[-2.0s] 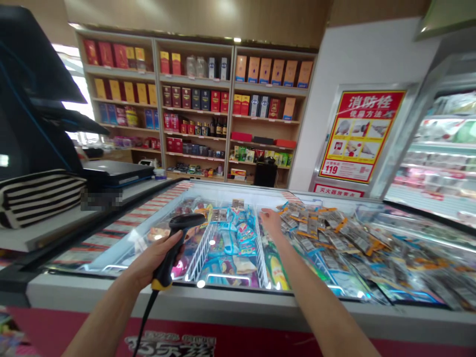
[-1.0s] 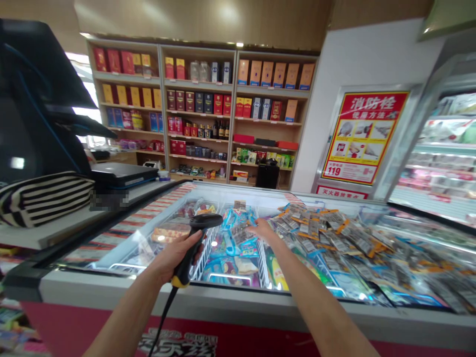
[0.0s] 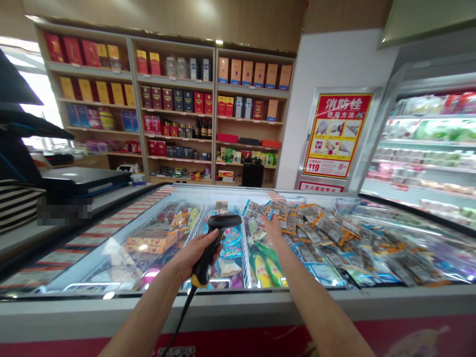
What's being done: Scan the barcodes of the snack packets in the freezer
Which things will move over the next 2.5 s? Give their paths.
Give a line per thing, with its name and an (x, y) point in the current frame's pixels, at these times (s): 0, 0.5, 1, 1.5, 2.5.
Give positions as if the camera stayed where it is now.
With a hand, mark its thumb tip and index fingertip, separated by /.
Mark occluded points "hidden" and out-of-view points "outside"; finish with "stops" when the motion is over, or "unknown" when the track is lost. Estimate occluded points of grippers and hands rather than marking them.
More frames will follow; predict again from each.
black and yellow barcode scanner: (211, 245) (215, 240) (195, 245) (144, 249) (155, 251)
blue-edged snack packet: (255, 212) (256, 212) (279, 214) hidden hidden
left hand: (219, 230)/(221, 240) (222, 224)/(225, 234) (204, 230)/(203, 242) (151, 235)/(155, 243) (164, 235)/(167, 246)
right hand: (260, 215)/(264, 213) (261, 215)/(264, 212) (285, 205)/(286, 205) (229, 211)/(230, 210) (244, 217)/(239, 218)

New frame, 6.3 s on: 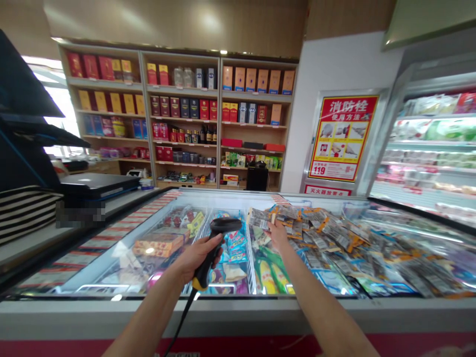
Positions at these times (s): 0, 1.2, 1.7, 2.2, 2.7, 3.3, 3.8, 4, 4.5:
black and yellow barcode scanner: (212, 248) (211, 242) (228, 226) (291, 218) (280, 227) (275, 236) (267, 239) (267, 238) (267, 235)
left hand: (224, 235)/(220, 247) (221, 231)/(220, 243) (242, 232)/(237, 224) unknown
right hand: (266, 222)/(268, 220) (311, 204)/(313, 200) (233, 227)/(228, 225) (289, 211)/(287, 214) (279, 217)/(274, 221) (271, 224)/(267, 229) (261, 227)/(259, 236) (263, 225)/(259, 231) (263, 223)/(260, 229)

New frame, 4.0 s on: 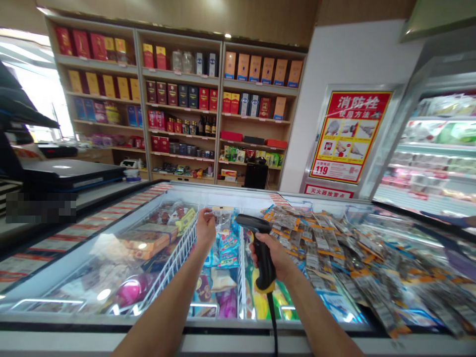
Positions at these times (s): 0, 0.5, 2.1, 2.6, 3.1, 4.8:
black and yellow barcode scanner: (261, 250) (261, 246) (309, 242) (303, 239) (289, 249) (291, 248)
orange-edged snack packet: hidden (238, 235) (194, 226) (196, 229) (196, 229) hidden
orange-edged snack packet: hidden hidden hidden (266, 221) (243, 226) (194, 227)
left hand: (214, 218)/(212, 211) (231, 225)/(221, 218) (204, 224)/(195, 212) (269, 227)/(258, 217) (237, 226)/(237, 216) (245, 233)/(236, 220)
right hand: (257, 234)/(252, 241) (257, 231)/(253, 237) (302, 228)/(300, 233) (300, 225)/(296, 230) (283, 235)/(280, 241) (285, 233)/(281, 240)

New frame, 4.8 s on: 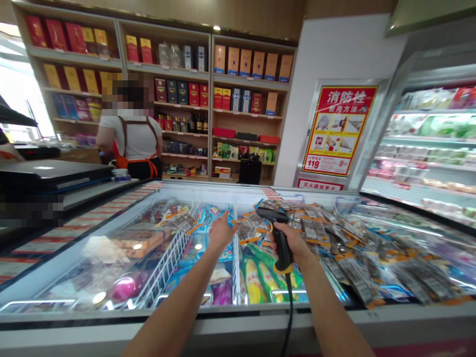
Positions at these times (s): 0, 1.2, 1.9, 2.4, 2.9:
orange-edged snack packet: (245, 228) (208, 211) hidden hidden hidden
orange-edged snack packet: hidden hidden (248, 223) (240, 221) (233, 219)
left hand: (236, 226)/(228, 215) (205, 220)/(204, 206) (237, 221)/(235, 210) (238, 227)/(237, 221) (234, 222)/(229, 220)
right hand: (274, 224)/(271, 231) (277, 223)/(272, 230) (284, 219)/(279, 224) (276, 222)/(274, 230) (270, 224)/(267, 232)

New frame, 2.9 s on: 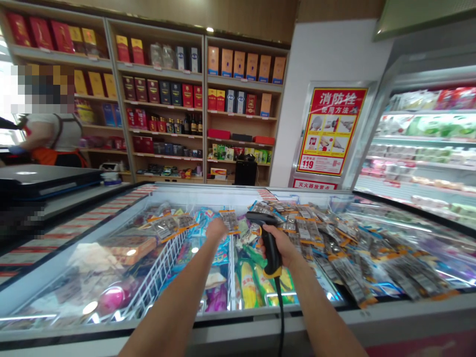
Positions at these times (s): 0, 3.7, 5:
black and yellow barcode scanner: (269, 242) (278, 236) (273, 243)
left hand: (229, 225)/(224, 223) (173, 225)/(167, 220) (231, 226)/(220, 221)
right hand: (264, 227)/(261, 235) (275, 223)/(269, 230) (266, 228)/(264, 236)

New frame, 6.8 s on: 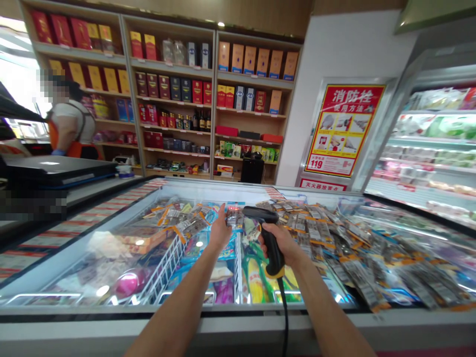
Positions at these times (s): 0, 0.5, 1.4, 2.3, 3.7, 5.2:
black and yellow barcode scanner: (269, 239) (265, 237) (263, 239) (299, 232) (263, 241) (292, 231)
blue-edged snack packet: (234, 216) (232, 215) (229, 213) (192, 210) hidden hidden
orange-edged snack packet: hidden hidden hidden hidden (232, 218) (193, 227)
left hand: (227, 227)/(224, 204) (225, 225)/(221, 204) (223, 225)/(222, 205) (201, 214)/(192, 202) (229, 227)/(231, 219) (279, 255)/(268, 232)
right hand: (263, 225)/(263, 234) (259, 224)/(257, 230) (257, 226)/(254, 233) (294, 220)/(291, 226) (259, 224)/(256, 232) (289, 219)/(285, 224)

